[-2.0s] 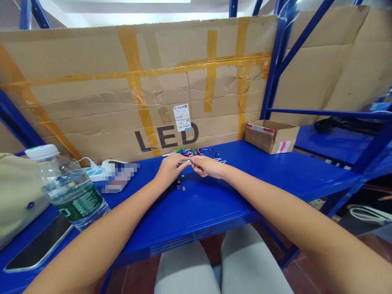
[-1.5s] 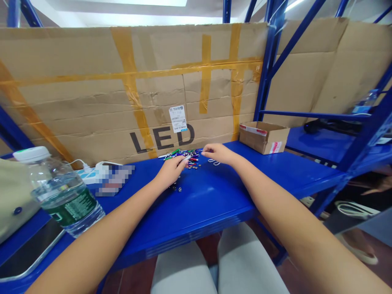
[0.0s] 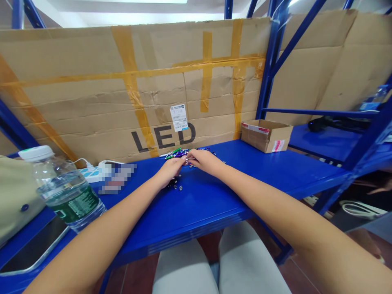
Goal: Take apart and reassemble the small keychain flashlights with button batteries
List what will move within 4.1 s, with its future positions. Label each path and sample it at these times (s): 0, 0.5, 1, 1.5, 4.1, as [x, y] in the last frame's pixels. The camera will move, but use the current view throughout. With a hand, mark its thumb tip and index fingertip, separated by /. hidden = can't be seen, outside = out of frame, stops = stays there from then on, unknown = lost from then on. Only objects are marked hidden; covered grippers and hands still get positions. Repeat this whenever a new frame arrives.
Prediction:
silver keychain flashlight body: [183, 159] [183, 161] [180, 159] [182, 163] [167, 182]
right hand: [188, 161]/[187, 159] [186, 163]/[190, 165] [189, 165]/[191, 161] [194, 157]/[195, 157] unknown

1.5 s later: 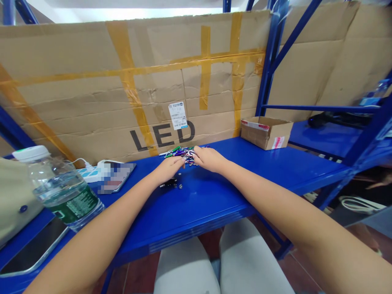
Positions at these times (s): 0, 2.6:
silver keychain flashlight body: [182, 161] [167, 180]

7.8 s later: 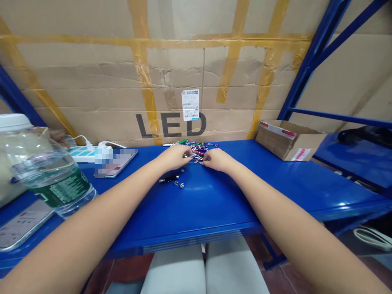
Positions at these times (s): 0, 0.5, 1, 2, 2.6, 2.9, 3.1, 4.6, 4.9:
silver button battery: [203, 162] [199, 155] [196, 154] hidden hidden hidden hidden hidden hidden
silver button battery: hidden hidden hidden [205, 162] [196, 156] [195, 156] [194, 157] hidden hidden
right hand: [202, 164]/[205, 166] [199, 156]/[199, 154] [197, 156]/[195, 154] [205, 163]/[204, 163] [198, 156]/[197, 154] [196, 157]/[195, 159] [197, 158]/[192, 158] [191, 152]/[192, 155] [192, 151]/[194, 151]

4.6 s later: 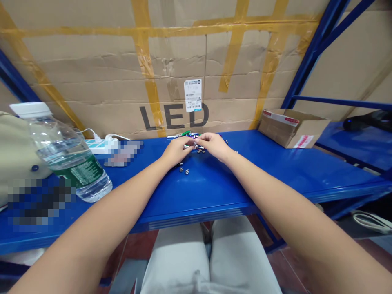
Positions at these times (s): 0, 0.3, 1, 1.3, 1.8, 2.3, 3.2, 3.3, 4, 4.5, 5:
silver keychain flashlight body: [189, 146] [189, 147] [188, 147] [188, 147] [187, 147] [168, 128] [191, 146] [191, 146] [194, 149] [195, 147] [194, 143]
silver flashlight end cap: [187, 171] [187, 171] [187, 171] [187, 171] [187, 171] [187, 171] [197, 143] stops
silver button battery: hidden hidden [203, 152] [197, 142] hidden hidden hidden hidden hidden hidden hidden
left hand: [192, 147]/[196, 145] [192, 147]/[196, 144] [192, 147]/[194, 145] [191, 148]/[195, 146] [191, 146]/[194, 141] [172, 130]/[172, 123] [192, 149]/[197, 148] [192, 148]/[197, 146] [194, 150]/[198, 150] [196, 147]/[200, 147] [195, 143]/[199, 143]
right hand: [194, 140]/[196, 143] [195, 139]/[197, 139] [203, 153]/[204, 155] [198, 142]/[198, 142] [223, 135]/[222, 133] [194, 156]/[191, 153] [198, 144]/[196, 144] [197, 144]/[197, 143] [200, 149]/[200, 150] [199, 147]/[202, 149] [199, 144]/[200, 146]

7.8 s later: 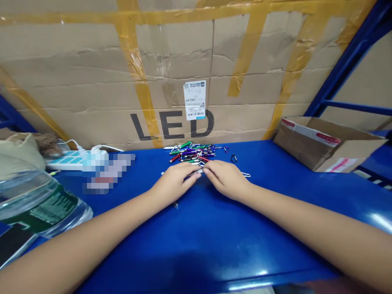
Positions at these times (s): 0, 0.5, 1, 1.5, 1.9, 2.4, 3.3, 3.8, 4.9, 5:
silver keychain flashlight body: [197, 170] [193, 157] [194, 167] [196, 169] [193, 168] [196, 173] [182, 166] [191, 173] [193, 180] [193, 179]
silver carabiner clip: [246, 175] [246, 175] [246, 175] [246, 175] [246, 175] [246, 175] [246, 175] [218, 182] [213, 179] [212, 177]
silver flashlight end cap: [202, 168] [199, 155] [202, 166] [201, 169] [200, 167] [202, 171] [187, 164] [197, 172] [201, 179] [201, 178]
left hand: [200, 174]/[205, 169] [194, 157]/[199, 155] [201, 169]/[206, 168] [200, 171]/[204, 168] [199, 170]/[202, 173] [200, 176]/[202, 179] [185, 164]/[186, 160] [195, 176]/[200, 169] [199, 181]/[202, 179] [199, 180]/[201, 178]
right hand: [204, 170]/[205, 174] [199, 151]/[205, 166] [206, 167]/[210, 168] [204, 166]/[208, 179] [206, 169]/[208, 170] [207, 174]/[209, 177] [233, 159]/[237, 160] [217, 186]/[219, 183] [207, 174]/[205, 177] [206, 172]/[202, 174]

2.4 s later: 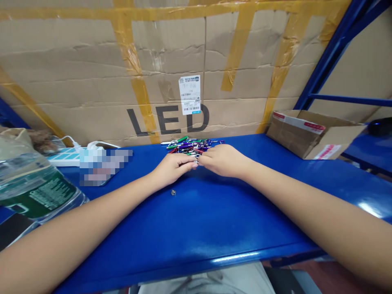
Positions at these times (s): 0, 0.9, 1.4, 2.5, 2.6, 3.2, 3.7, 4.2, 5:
silver keychain flashlight body: [192, 163] [179, 156] [188, 162] [190, 168] [189, 167] [193, 169] [189, 163] stops
silver carabiner clip: [238, 164] [238, 164] [213, 168] [207, 160] [206, 159] [204, 164] [203, 161] stops
silver flashlight end cap: [198, 161] [184, 154] [194, 160] [197, 166] [197, 166] [199, 167] [197, 160] stops
left hand: [196, 164]/[199, 168] [182, 153]/[183, 151] [191, 164]/[196, 158] [196, 168]/[198, 167] [195, 167]/[197, 166] [194, 169]/[199, 166] [193, 165]/[195, 158] [194, 165]/[190, 163] [192, 161]/[188, 161]
right hand: [203, 163]/[205, 166] [228, 149]/[232, 151] [213, 173]/[215, 172] [202, 159]/[201, 163] [202, 158]/[198, 161] [202, 167]/[206, 172] [202, 163]/[205, 169] stops

